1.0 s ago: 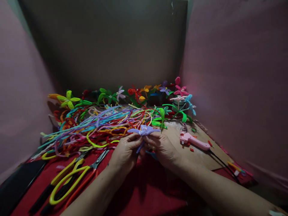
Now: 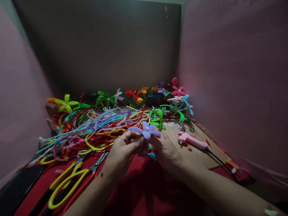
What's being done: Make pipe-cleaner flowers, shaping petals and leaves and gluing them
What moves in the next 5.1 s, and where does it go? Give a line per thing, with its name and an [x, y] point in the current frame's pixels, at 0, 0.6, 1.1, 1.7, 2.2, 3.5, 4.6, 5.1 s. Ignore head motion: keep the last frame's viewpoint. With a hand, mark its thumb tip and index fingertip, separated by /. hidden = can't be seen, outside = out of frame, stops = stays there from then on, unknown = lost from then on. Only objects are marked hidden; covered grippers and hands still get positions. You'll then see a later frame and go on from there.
purple pipe-cleaner flower: [146, 131] [147, 129] [148, 131] [148, 130] [133, 124] [146, 131] stops
left hand: [146, 138]/[145, 139] [145, 143]/[146, 137] [145, 138]/[145, 138] [147, 144]/[146, 138] [137, 133]/[135, 145] [141, 140]/[140, 148] [144, 138]/[143, 152] [145, 138]/[141, 149]
right hand: [146, 135]/[142, 139] [148, 135]/[144, 137] [146, 136]/[142, 138] [149, 133]/[143, 135] [150, 132]/[148, 134] [146, 139]/[143, 138] [147, 139]/[143, 141] [147, 140]/[143, 140]

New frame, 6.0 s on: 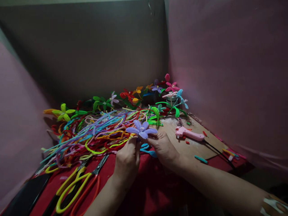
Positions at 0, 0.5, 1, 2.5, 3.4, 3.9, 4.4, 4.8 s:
purple pipe-cleaner flower: [142, 130] [141, 130] [140, 131] [140, 129] [144, 128] [144, 129] [142, 137] [144, 134]
left hand: [140, 143]/[141, 143] [138, 144]/[140, 140] [139, 141]/[140, 142] [142, 139]/[142, 142] [146, 141]/[145, 149] [145, 145]/[147, 145] unknown
right hand: [142, 137]/[139, 137] [141, 138]/[137, 134] [140, 141]/[136, 138] [141, 137]/[136, 138] [146, 134]/[144, 139] [147, 137]/[145, 139] [143, 142]/[142, 144] [144, 139]/[141, 138]

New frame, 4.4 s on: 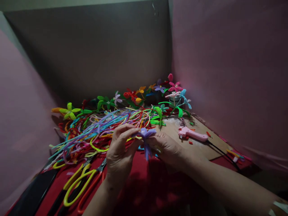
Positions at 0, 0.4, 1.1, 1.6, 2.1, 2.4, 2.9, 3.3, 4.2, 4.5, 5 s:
purple pipe-cleaner flower: [145, 136] [147, 133] [150, 127] [147, 128] [146, 128] [143, 128] [145, 128] [146, 129] [137, 119] [136, 119] [139, 121]
right hand: [146, 141]/[146, 143] [147, 137]/[144, 137] [151, 132]/[148, 133] [148, 133]/[146, 130] [146, 132]/[142, 131] [141, 139]/[139, 135] [146, 133]/[143, 133] [148, 135]/[146, 136] [137, 125]/[135, 122] [137, 127]/[135, 124] [140, 127]/[140, 131]

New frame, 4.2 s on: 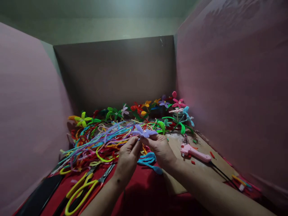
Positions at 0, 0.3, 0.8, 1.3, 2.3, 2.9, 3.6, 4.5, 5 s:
purple pipe-cleaner flower: [143, 133] [142, 133] [144, 135] [146, 136] [144, 138] [142, 139] [144, 139] [144, 139] [147, 139]
left hand: [143, 141]/[143, 147] [141, 140]/[141, 146] [142, 143]/[144, 150] [143, 146]/[144, 147] [143, 145]/[145, 151] [145, 147]/[144, 155] [144, 148]/[145, 157] [143, 148]/[143, 153] [146, 152]/[145, 156]
right hand: [142, 140]/[140, 136] [142, 141]/[140, 138] [144, 141]/[144, 144] [144, 140]/[144, 142] [144, 143]/[145, 146] [141, 149]/[141, 147] [145, 144]/[146, 152] [144, 146]/[143, 146] [146, 145]/[146, 145]

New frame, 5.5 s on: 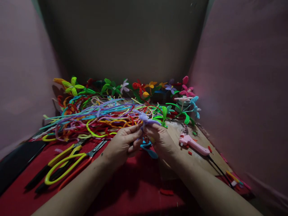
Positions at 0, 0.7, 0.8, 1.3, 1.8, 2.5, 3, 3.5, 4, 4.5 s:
left hand: [143, 130]/[145, 134] [146, 136]/[147, 137] [145, 134]/[145, 140] [144, 132]/[145, 137] [146, 136]/[144, 140] [145, 133]/[144, 139] [142, 135]/[143, 140] [143, 130]/[142, 138] [146, 133]/[144, 142] [144, 130]/[139, 140]
right hand: [145, 130]/[143, 128] [146, 130]/[147, 126] [146, 130]/[146, 125] [146, 131]/[143, 129] [147, 129]/[145, 130] [147, 131]/[146, 133] [146, 130]/[145, 130] [146, 129]/[142, 129] [146, 130]/[147, 132] [145, 131]/[140, 131]

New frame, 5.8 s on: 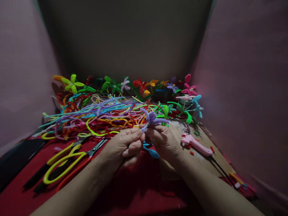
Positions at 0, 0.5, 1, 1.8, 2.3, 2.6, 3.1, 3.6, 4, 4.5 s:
purple pipe-cleaner flower: [152, 119] [153, 120] [150, 118] [151, 119] [151, 119] [146, 124] [142, 127] [143, 128] [143, 128] [139, 130]
left hand: [143, 133]/[144, 140] [145, 137]/[144, 142] [143, 129]/[142, 140] [146, 134]/[144, 140] [143, 129]/[142, 137] [143, 134]/[144, 130] [128, 131]/[133, 121] [138, 141]/[147, 142] [129, 147]/[146, 146] [143, 145]/[150, 141]
right hand: [147, 131]/[143, 132] [147, 131]/[148, 130] [146, 132]/[145, 130] [147, 131]/[147, 131] [148, 132]/[147, 132] [144, 137]/[139, 135] [144, 136]/[139, 141] [144, 138]/[139, 142] [147, 137]/[143, 145] [144, 144]/[144, 149]

